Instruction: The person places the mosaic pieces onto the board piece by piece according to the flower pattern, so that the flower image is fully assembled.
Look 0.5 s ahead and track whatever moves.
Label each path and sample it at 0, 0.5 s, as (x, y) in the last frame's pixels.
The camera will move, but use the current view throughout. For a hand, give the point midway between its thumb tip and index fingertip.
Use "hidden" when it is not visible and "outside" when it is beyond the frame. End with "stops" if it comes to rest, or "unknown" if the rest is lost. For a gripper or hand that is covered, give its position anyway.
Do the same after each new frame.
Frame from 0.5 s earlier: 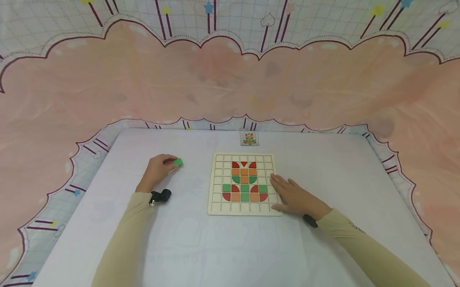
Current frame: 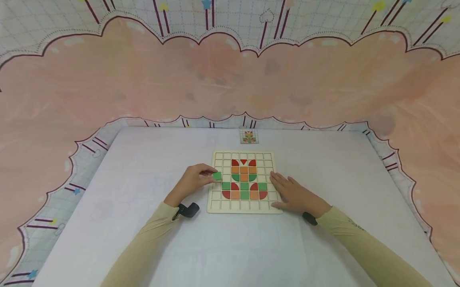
green square mosaic tile: (217, 175) (242, 197)
left hand: (211, 177) (235, 197)

